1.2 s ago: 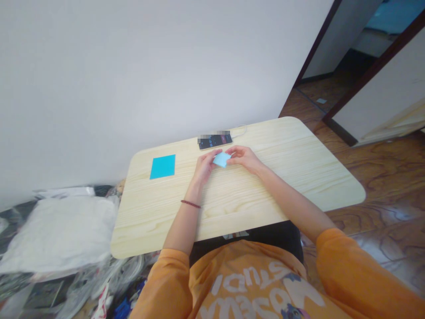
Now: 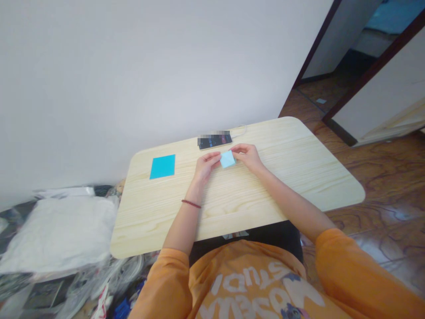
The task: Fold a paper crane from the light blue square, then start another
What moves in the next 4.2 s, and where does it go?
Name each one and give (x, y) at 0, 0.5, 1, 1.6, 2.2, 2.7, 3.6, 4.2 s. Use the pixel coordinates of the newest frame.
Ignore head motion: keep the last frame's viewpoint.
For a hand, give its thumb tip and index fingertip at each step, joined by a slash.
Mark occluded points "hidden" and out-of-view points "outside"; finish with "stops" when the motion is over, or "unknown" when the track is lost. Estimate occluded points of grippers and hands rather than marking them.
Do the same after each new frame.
left hand: (222, 156)/(220, 154) (225, 157)/(224, 156) (225, 157)/(224, 157) (225, 157)/(224, 155) (230, 157)/(229, 155) (220, 151)/(222, 156) stops

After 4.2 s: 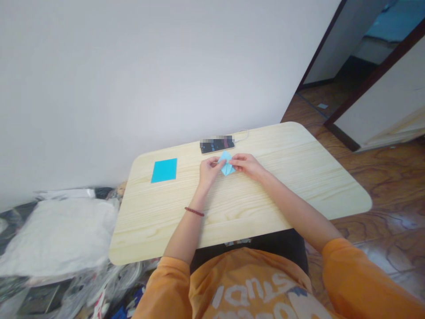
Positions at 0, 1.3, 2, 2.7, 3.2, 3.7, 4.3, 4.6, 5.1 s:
left hand: (227, 160)/(226, 160) (228, 160)/(226, 159) (231, 165)/(225, 160) (232, 168)/(223, 162) stops

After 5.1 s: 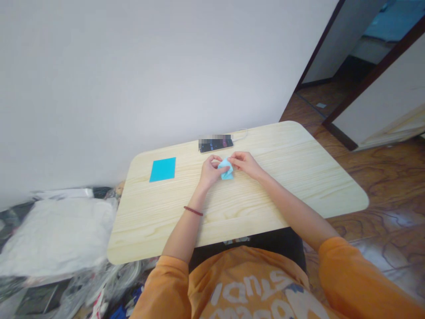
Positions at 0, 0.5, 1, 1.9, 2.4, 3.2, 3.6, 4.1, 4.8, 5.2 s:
light blue folded origami paper: (226, 168) (224, 166) (223, 166) (222, 164) (221, 164) (221, 167) (222, 169) (224, 170) (225, 173) (219, 162)
left hand: (231, 168)/(221, 162) (229, 165)/(218, 161) (226, 163)/(215, 160) (225, 161)/(215, 159) (224, 160)/(214, 159) (226, 166)/(214, 160) (228, 170)/(217, 165) (229, 173)/(219, 167) (231, 176)/(221, 169) (222, 159)/(218, 153)

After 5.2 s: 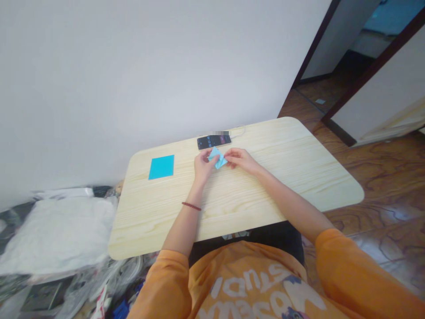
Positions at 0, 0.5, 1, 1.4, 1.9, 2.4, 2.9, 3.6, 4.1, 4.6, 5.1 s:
left hand: (220, 155)/(216, 150) (219, 154)/(214, 153) (221, 155)/(219, 152) (224, 156)/(221, 157) stops
right hand: (224, 159)/(226, 158) (221, 163)/(223, 156) (225, 158)/(228, 153) (226, 156)/(227, 153) (228, 153)/(228, 153) (228, 152)/(230, 154) (230, 150)/(230, 155) (228, 152)/(226, 151) stops

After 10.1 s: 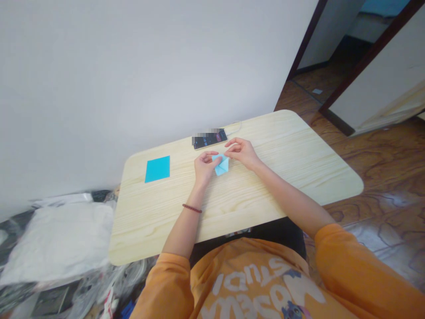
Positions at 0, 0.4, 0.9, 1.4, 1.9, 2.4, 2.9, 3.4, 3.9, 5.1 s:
light blue folded origami paper: (221, 164) (221, 163) (223, 160) (223, 160) (218, 155) (221, 157) (223, 157) (219, 156) (214, 155) (219, 154)
right hand: (223, 155)/(226, 148) (224, 153)/(233, 144) (227, 148)/(238, 141) (226, 148)/(234, 144) (223, 150)/(229, 147) (222, 153)/(228, 148) (225, 154)/(229, 147) (224, 153)/(225, 147) (222, 155)/(220, 145) (221, 154)/(223, 153)

